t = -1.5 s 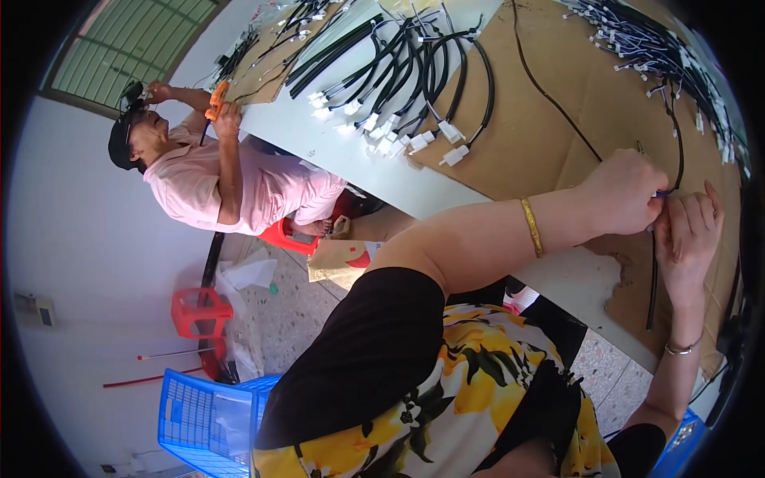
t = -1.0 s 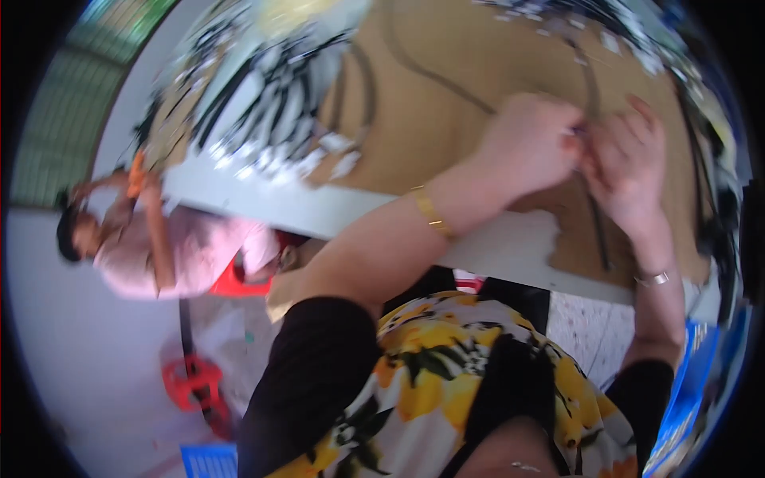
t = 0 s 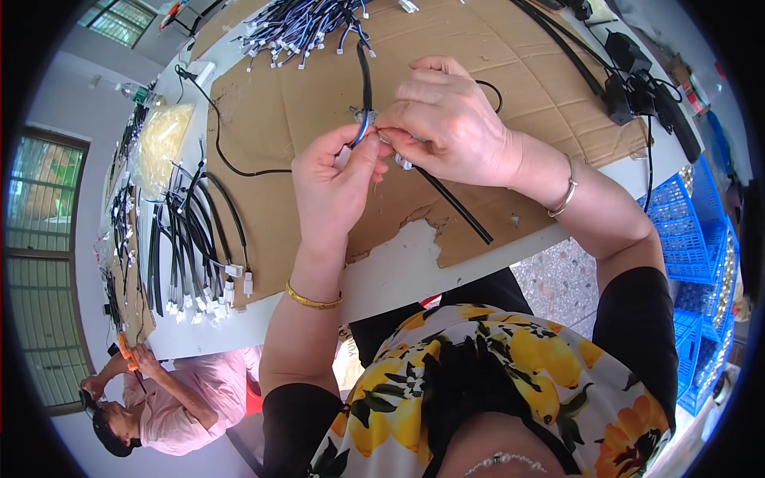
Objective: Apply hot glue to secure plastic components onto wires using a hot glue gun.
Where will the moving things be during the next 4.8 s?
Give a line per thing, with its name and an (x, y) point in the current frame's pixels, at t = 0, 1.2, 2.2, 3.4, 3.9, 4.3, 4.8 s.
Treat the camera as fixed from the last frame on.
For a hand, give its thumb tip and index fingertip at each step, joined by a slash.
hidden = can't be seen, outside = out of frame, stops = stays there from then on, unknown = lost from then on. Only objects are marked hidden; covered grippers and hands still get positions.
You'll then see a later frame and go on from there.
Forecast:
white hot glue gun: (405, 157) (405, 157) (404, 138) (395, 78) (376, 85) (375, 89) (373, 94)
black-sleeved wire with white connector: (366, 81) (317, 78) (295, 65) (308, 71) stops
left hand: (373, 135)/(378, 129) (301, 132)/(323, 117) (305, 132)/(306, 102) (330, 129)/(327, 114) (330, 127)/(324, 116) (332, 126)/(321, 123) (333, 126)/(321, 125)
right hand: (399, 134)/(397, 123) (435, 69)/(432, 60) (434, 144)/(412, 125) (458, 77)/(393, 97) (428, 76)/(388, 120) unknown

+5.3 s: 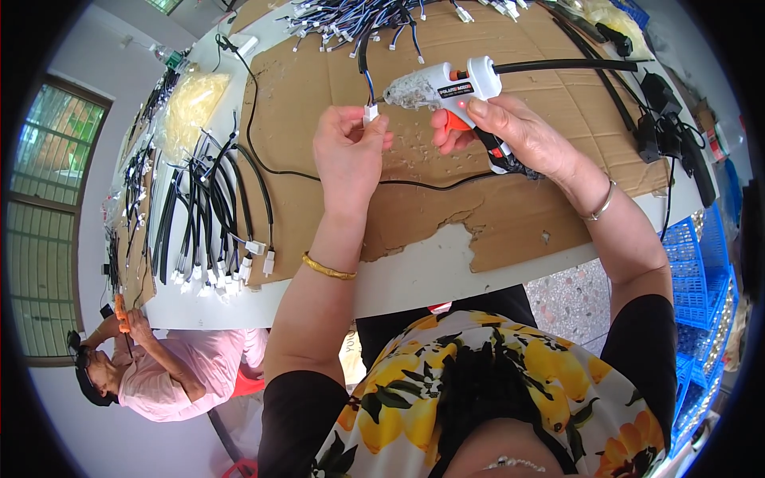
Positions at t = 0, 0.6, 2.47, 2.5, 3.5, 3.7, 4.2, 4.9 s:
right hand: (476, 102)/(440, 125) (472, 101)/(441, 136) (470, 102)/(457, 140) (470, 102)/(457, 139) (476, 86)/(463, 135) stops

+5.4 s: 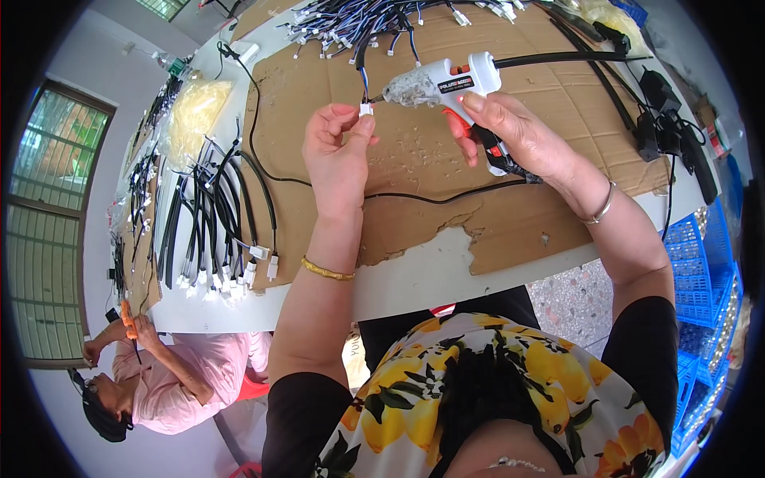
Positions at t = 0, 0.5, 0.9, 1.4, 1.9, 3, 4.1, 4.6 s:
black-sleeved wire with white connector: (361, 53) (368, 53) (373, 54) (375, 53) (377, 53) (391, 59) (385, 55) (376, 52)

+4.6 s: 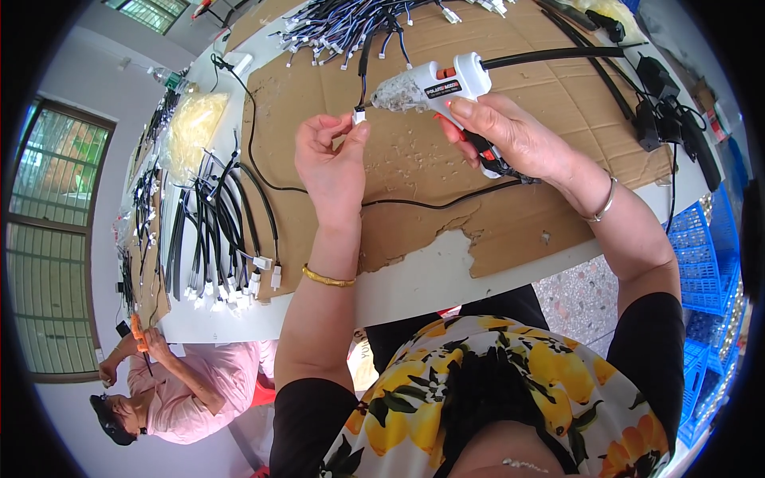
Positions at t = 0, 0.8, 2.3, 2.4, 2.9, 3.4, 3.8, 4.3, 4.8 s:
left hand: (362, 127)/(338, 119) (360, 123)/(354, 114) (367, 126)/(361, 123) (372, 129)/(362, 124) (364, 127)/(362, 119) stops

